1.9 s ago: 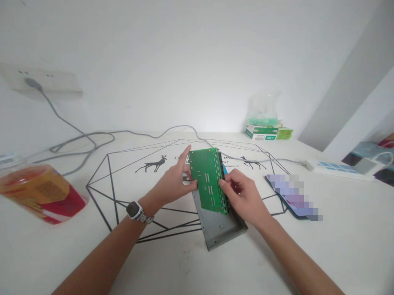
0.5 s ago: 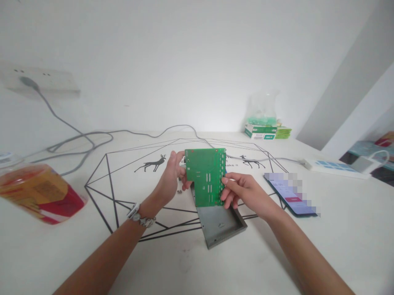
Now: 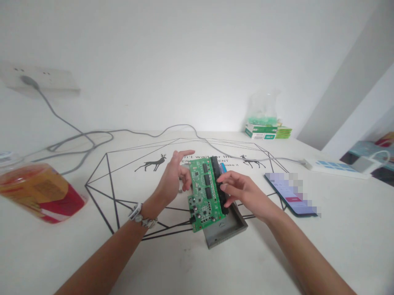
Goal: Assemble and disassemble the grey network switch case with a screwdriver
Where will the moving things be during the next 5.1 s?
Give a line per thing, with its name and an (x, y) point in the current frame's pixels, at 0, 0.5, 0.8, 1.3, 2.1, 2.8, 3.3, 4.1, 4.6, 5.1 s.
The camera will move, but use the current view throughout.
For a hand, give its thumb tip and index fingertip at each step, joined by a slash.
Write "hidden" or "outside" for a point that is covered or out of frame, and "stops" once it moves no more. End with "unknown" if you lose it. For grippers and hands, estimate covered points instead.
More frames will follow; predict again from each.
green circuit board: (207, 193) (207, 189) (208, 188) (218, 188) (214, 200) (219, 194) (221, 185) (210, 190) (215, 189) (193, 199)
left hand: (179, 148)/(196, 154) (193, 154)/(200, 166) (199, 160)/(193, 179) (224, 188)/(217, 167) (215, 203)/(221, 171) unknown
right hand: (220, 187)/(219, 182) (219, 183)/(223, 181) (219, 182)/(225, 180) (219, 181)/(227, 177) (218, 195)/(221, 199) (222, 180)/(219, 173) (220, 176)/(219, 182) (220, 183)/(227, 185) (222, 188)/(233, 188) (222, 189)/(221, 175)

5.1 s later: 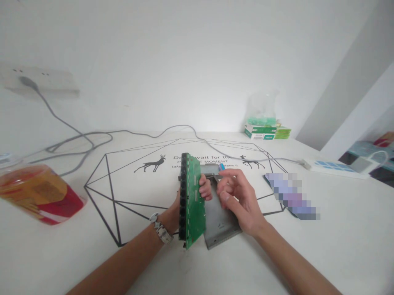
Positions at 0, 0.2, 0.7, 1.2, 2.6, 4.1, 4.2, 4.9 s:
green circuit board: (192, 200) (198, 194) (212, 193) (213, 206) (214, 215) (214, 213) (213, 213) (208, 212)
left hand: (204, 173)/(200, 185) (206, 169)/(203, 181) (203, 164)/(197, 183) (206, 184)/(193, 199) (216, 201)/(198, 207) (207, 195)/(194, 205) (205, 193)/(193, 202) (180, 189)/(180, 191)
right hand: (221, 190)/(220, 176) (218, 190)/(219, 181) (220, 181)/(220, 182) (218, 188)/(216, 184) (221, 199)/(220, 195) (227, 210)/(219, 185) (225, 211)/(217, 185) (226, 218)/(213, 187)

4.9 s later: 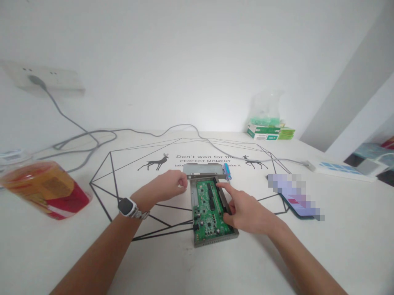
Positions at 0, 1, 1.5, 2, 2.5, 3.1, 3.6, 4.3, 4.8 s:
blue-handled screwdriver: (228, 175) (228, 176) (223, 174) (244, 168) (268, 170) (266, 170) (266, 170) (259, 164) (233, 133)
left hand: (182, 188)/(183, 189) (192, 185)/(190, 189) (201, 181)/(196, 189) (207, 179)/(196, 194) (210, 172)/(201, 189) (212, 173)/(202, 191) (205, 171)/(200, 186) (196, 177)/(196, 180) (199, 178)/(200, 181)
right hand: (228, 218)/(216, 186) (232, 199)/(236, 202) (230, 181)/(234, 189) (221, 181)/(224, 186) (229, 175)/(232, 178) (228, 175)/(230, 177) (227, 175)/(230, 177) (224, 176)/(228, 180) (206, 157)/(211, 159)

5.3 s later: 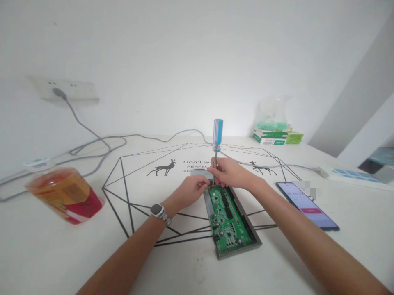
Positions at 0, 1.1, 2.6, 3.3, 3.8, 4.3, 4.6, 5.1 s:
blue-handled screwdriver: (217, 148) (217, 151) (212, 153) (208, 154) (211, 155) stops
left hand: (204, 185)/(210, 186) (204, 186)/(211, 190) (211, 181)/(212, 184) (213, 177)/(209, 180) (210, 179)/(215, 181) (214, 178)/(210, 179) (213, 178)/(212, 180) (213, 179)/(213, 177)
right hand: (208, 169)/(212, 173) (207, 172)/(211, 176) (206, 167)/(209, 171) (203, 166)/(213, 171) (205, 168)/(202, 168) (205, 165)/(211, 167) (203, 167)/(207, 167) (206, 166)/(207, 169)

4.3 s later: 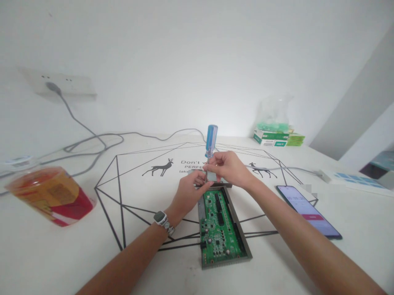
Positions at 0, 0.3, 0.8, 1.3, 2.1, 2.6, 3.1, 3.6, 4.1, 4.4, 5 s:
left hand: (212, 181)/(207, 181) (211, 180)/(209, 182) (211, 181)/(211, 179) (211, 181)/(208, 182) (209, 181)/(211, 183) (209, 180)/(209, 183) (208, 180)/(210, 182) (206, 185)/(208, 185) (203, 190)/(208, 191) (208, 181)/(208, 188) (207, 182)/(209, 188)
right hand: (202, 167)/(208, 169) (200, 168)/(205, 169) (204, 168)/(204, 171) (201, 164)/(210, 169) (201, 164)/(207, 169) (204, 158)/(201, 156) (200, 159)/(215, 157) (198, 160)/(215, 158) (197, 161)/(214, 158) (197, 162)/(204, 158) (200, 162)/(204, 160)

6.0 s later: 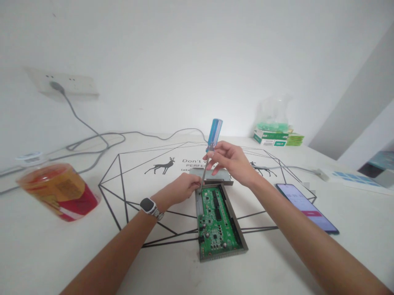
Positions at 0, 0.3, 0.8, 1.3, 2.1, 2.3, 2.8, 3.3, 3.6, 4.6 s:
blue-handled screwdriver: (210, 149) (217, 151) (250, 168) (249, 171) (252, 170) (252, 169) (253, 170) (253, 169) (252, 167) (224, 153)
left hand: (198, 186)/(198, 193) (196, 186)/(196, 189) (187, 192)/(187, 196) (200, 190)/(195, 195) (199, 190)/(198, 194) (202, 198)/(201, 195) (202, 196)/(201, 197) (203, 195)/(202, 196) (204, 192)/(203, 193) (218, 184)/(218, 186)
right hand: (206, 153)/(210, 154) (213, 153)/(218, 155) (247, 166)/(248, 171) (243, 168)/(246, 173) (247, 167)/(249, 172) (247, 167)/(250, 172) (248, 167)/(250, 172) (247, 167)/(250, 171) (245, 165)/(250, 169) (217, 161)/(220, 171)

